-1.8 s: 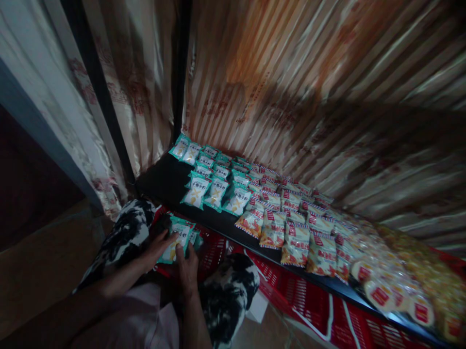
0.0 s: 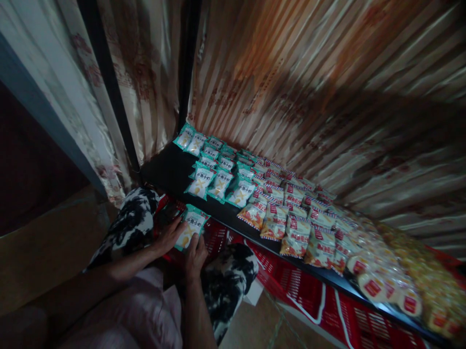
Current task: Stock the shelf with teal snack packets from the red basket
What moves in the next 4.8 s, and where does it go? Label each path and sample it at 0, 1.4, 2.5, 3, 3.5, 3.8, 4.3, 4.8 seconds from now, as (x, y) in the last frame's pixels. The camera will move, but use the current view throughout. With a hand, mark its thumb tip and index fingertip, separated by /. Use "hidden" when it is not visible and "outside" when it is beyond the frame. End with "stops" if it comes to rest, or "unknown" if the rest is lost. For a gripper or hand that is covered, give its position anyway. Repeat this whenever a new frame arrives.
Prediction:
teal snack packet: (191, 229) (203, 215) (220, 205) (215, 204) (209, 203) (203, 202) (188, 193) (175, 178)
left hand: (187, 224)/(186, 221) (194, 211)/(197, 207) (208, 210)/(210, 202) (204, 208)/(206, 201) (200, 210)/(201, 201) (195, 207)/(195, 198) (180, 201)/(180, 192) (170, 187)/(168, 179)
right hand: (197, 236)/(191, 234) (206, 226)/(208, 218) (224, 213)/(224, 208) (218, 212)/(218, 207) (213, 213)/(216, 207) (207, 211)/(211, 204) (191, 205)/(195, 198) (178, 187)/(181, 182)

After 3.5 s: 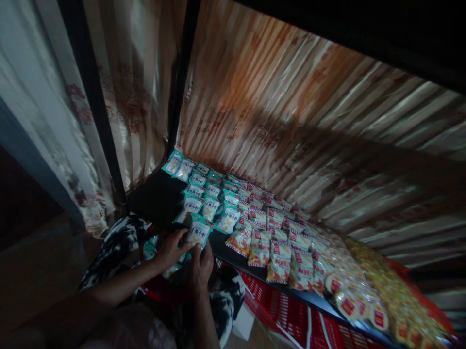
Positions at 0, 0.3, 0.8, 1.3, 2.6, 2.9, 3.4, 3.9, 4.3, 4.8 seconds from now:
teal snack packet: (197, 235) (191, 233) (176, 226) (163, 210) (169, 185) (172, 180) (178, 176) (182, 173) (181, 177) (182, 178)
left hand: (188, 243)/(189, 231) (183, 240)/(183, 229) (167, 235)/(167, 224) (158, 220)/(155, 211) (164, 193)/(162, 188) (167, 187)/(165, 182) (173, 183)/(171, 179) (175, 183)/(176, 177) stops
right hand: (201, 247)/(203, 238) (195, 245)/(199, 235) (179, 239)/(183, 229) (166, 221)/(169, 214) (163, 206)/(169, 193) (167, 191)/(172, 187) (173, 186)/(178, 183) (171, 186)/(176, 176) (191, 211)/(195, 197) (195, 220)/(202, 209)

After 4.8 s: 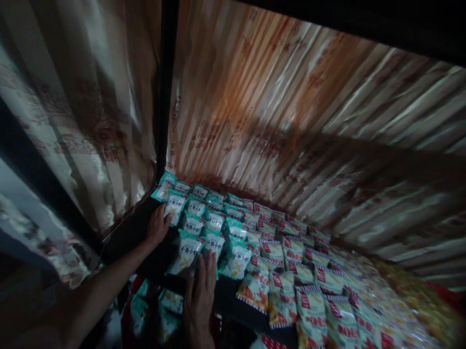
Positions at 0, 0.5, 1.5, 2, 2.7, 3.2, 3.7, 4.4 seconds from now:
teal snack packet: (236, 259) (236, 259) (239, 261) (238, 261) (239, 256) (241, 258) (241, 269) (237, 273)
left hand: (170, 214)/(166, 205) (166, 229)/(164, 214) (234, 272)/(229, 251) (239, 268)/(226, 246) (238, 264)/(226, 246) (239, 267)/(227, 246) (236, 290)/(234, 269) (234, 325)/(242, 318)
right hand: (192, 274)/(200, 255) (214, 296)/(221, 276) (238, 291)/(243, 272) (244, 292)/(246, 272) (235, 287)/(240, 270) (235, 291)/(247, 274) (236, 319)/(243, 295) (233, 340)/(238, 314)

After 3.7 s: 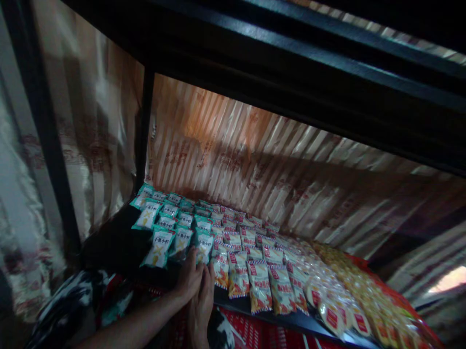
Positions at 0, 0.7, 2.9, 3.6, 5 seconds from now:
teal snack packet: (202, 247) (199, 250) (201, 237) (201, 237) (203, 233)
left hand: (199, 264)/(199, 251) (196, 288)/(203, 283) (199, 239)/(196, 237) (200, 237)/(198, 240) (198, 227)/(198, 226)
right hand: (197, 282)/(205, 267) (196, 301)/(201, 285) (204, 241)/(210, 232) stops

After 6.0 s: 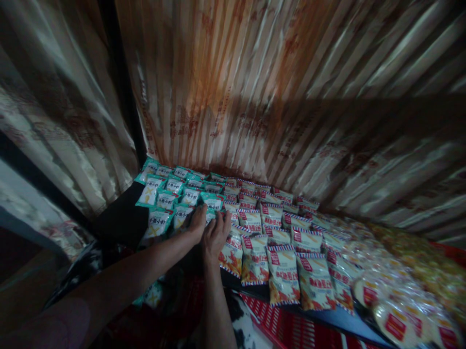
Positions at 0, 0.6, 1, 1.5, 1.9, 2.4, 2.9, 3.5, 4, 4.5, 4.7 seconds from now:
teal snack packet: (211, 210) (207, 220) (203, 227) stops
teal snack packet: (182, 217) (182, 217) (183, 217) (185, 216) (186, 214) (186, 214) (187, 211) (188, 211) (186, 208) (182, 212) (178, 217)
left hand: (205, 208)/(207, 205) (184, 238)/(188, 227) (178, 240)/(181, 228) (179, 234)/(182, 225) (179, 228)/(178, 218) (181, 212)/(177, 205) (184, 208)/(180, 203) (185, 208)/(181, 201) (185, 209)/(180, 202) (178, 220)/(179, 205) (158, 229)/(161, 213)
right hand: (215, 221)/(217, 212) (211, 223)/(214, 212) (184, 232)/(186, 219) (184, 231)/(187, 219) (182, 229)/(190, 216) (182, 226)/(193, 213) (184, 224)/(193, 211) (184, 224)/(193, 210) (182, 226)/(191, 211) (180, 231)/(184, 215) (171, 233)/(171, 218)

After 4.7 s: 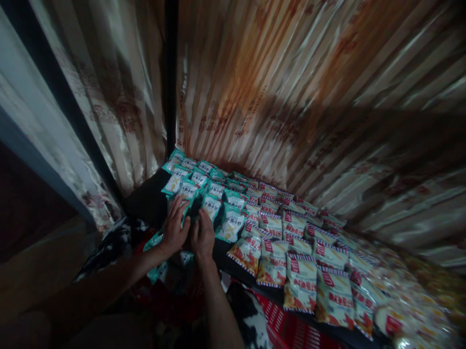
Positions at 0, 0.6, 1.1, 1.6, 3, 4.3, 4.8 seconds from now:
teal snack packet: (175, 209) (174, 216) (203, 224) (228, 230) (230, 237) stops
left hand: (187, 217)/(190, 203) (173, 228)/(166, 213) (199, 240)/(193, 221) (218, 243)/(216, 224) (213, 250)/(218, 233) (215, 254)/(218, 234) (215, 246)/(220, 236)
right hand: (198, 222)/(198, 209) (181, 232)/(183, 216) (205, 243)/(214, 229) (227, 244)/(240, 234) (227, 240)/(248, 236) (227, 240)/(249, 236) (217, 247)/(235, 234)

